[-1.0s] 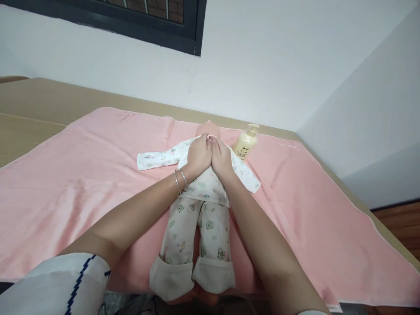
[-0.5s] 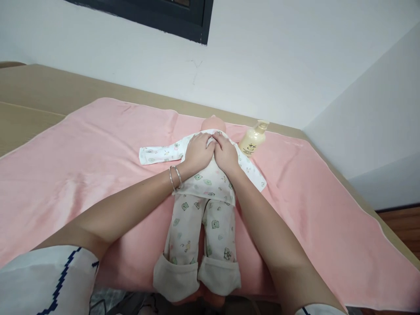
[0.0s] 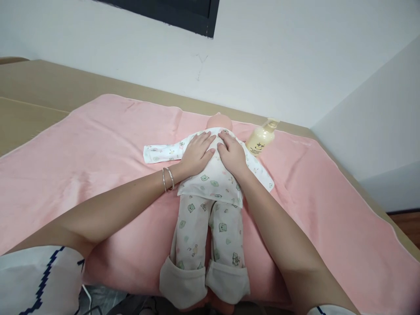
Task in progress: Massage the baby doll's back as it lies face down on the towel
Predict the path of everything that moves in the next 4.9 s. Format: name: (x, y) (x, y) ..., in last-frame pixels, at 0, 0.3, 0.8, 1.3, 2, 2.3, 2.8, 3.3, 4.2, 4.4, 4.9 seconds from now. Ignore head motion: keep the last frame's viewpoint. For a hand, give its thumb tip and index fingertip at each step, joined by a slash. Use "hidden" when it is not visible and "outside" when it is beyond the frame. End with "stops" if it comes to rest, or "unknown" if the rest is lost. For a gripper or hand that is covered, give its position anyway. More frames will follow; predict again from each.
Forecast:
left hand: (212, 147)/(215, 137) (211, 149)/(215, 140) (201, 147)/(206, 137) (202, 147)/(206, 138) (208, 143)/(210, 133) (213, 152)/(216, 147) (212, 144)/(212, 136) (212, 143)/(213, 149) (213, 141)/(212, 139) (213, 147)/(212, 151) (214, 139)/(212, 147)
right hand: (219, 143)/(216, 133) (218, 145)/(217, 134) (209, 151)/(205, 139) (204, 162)/(207, 145) (212, 158)/(214, 143) (221, 146)/(227, 136) (217, 152)/(221, 155) (218, 139)/(222, 144) unknown

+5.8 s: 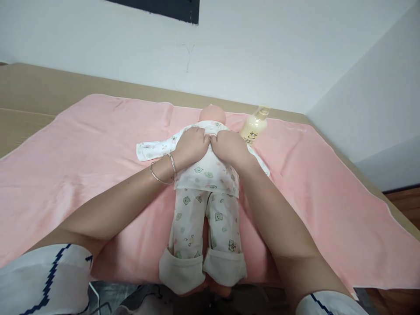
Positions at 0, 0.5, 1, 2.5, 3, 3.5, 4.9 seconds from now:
left hand: (206, 134)/(206, 139) (206, 135)/(207, 144) (207, 133)/(208, 131) (207, 139)/(207, 145) (206, 134)/(203, 141) (206, 134)/(205, 140) (208, 139)/(211, 144)
right hand: (215, 135)/(217, 146) (218, 148)/(218, 154) (216, 131)/(218, 133) (214, 133)/(216, 133) (214, 139)/(214, 144) (213, 137)/(215, 140) (215, 134)/(214, 133)

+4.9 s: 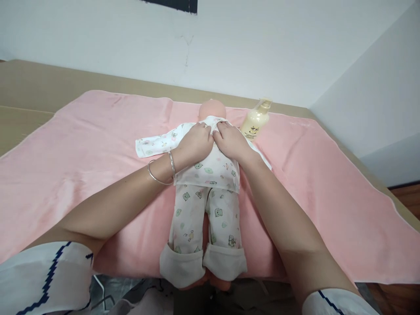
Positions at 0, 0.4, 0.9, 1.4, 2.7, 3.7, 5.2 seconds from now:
left hand: (208, 134)/(211, 140) (207, 131)/(208, 136) (209, 135)/(212, 141) (208, 128)/(210, 129) (206, 126)/(206, 136) (209, 128)/(208, 135) (206, 133)/(211, 131)
right hand: (215, 129)/(214, 128) (216, 137)/(218, 144) (215, 126)/(217, 130) (218, 130)/(216, 136) (217, 135)/(219, 142) (218, 135)/(218, 143) (213, 131)/(216, 126)

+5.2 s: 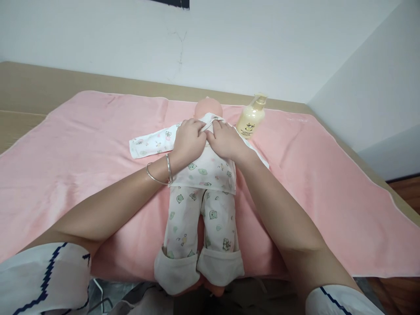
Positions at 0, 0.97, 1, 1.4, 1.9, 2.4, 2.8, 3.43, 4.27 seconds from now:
yellow lotion pump bottle: (251, 117) (251, 117) (251, 117) (251, 117) (251, 117) (251, 117) (251, 117) (253, 123) (255, 129)
left hand: (200, 132)/(206, 130) (199, 130)/(204, 132) (199, 130)/(204, 132) (198, 129)/(205, 127) (196, 127)/(204, 128) (197, 128)/(205, 129) (199, 128)/(206, 127) (188, 121)/(194, 118) (244, 72)/(263, 91)
right hand: (207, 129)/(212, 125) (210, 126)/(202, 120) (209, 127)/(202, 122) (210, 127)/(204, 113) (206, 132)/(200, 125) (206, 132)/(199, 126) (212, 126)/(200, 110) (229, 106)/(222, 83) (257, 94)/(248, 101)

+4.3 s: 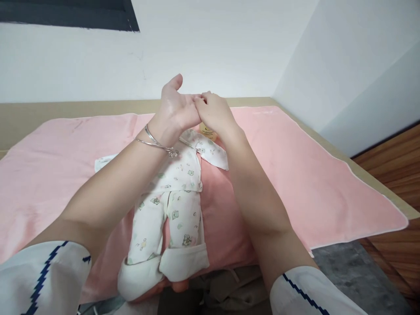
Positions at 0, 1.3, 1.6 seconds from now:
left hand: (180, 79)/(207, 93) (65, 63)/(115, 70) (52, 57)/(104, 65)
right hand: (199, 96)/(197, 103) (202, 106)/(204, 99) (202, 108)/(203, 100)

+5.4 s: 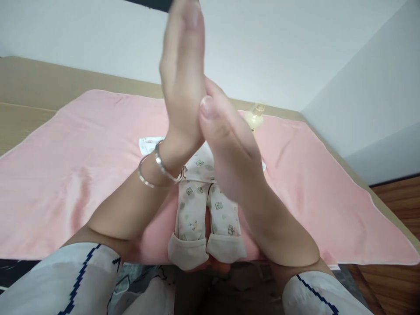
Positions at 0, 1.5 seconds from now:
left hand: (187, 27)/outside (195, 123)/(197, 130)

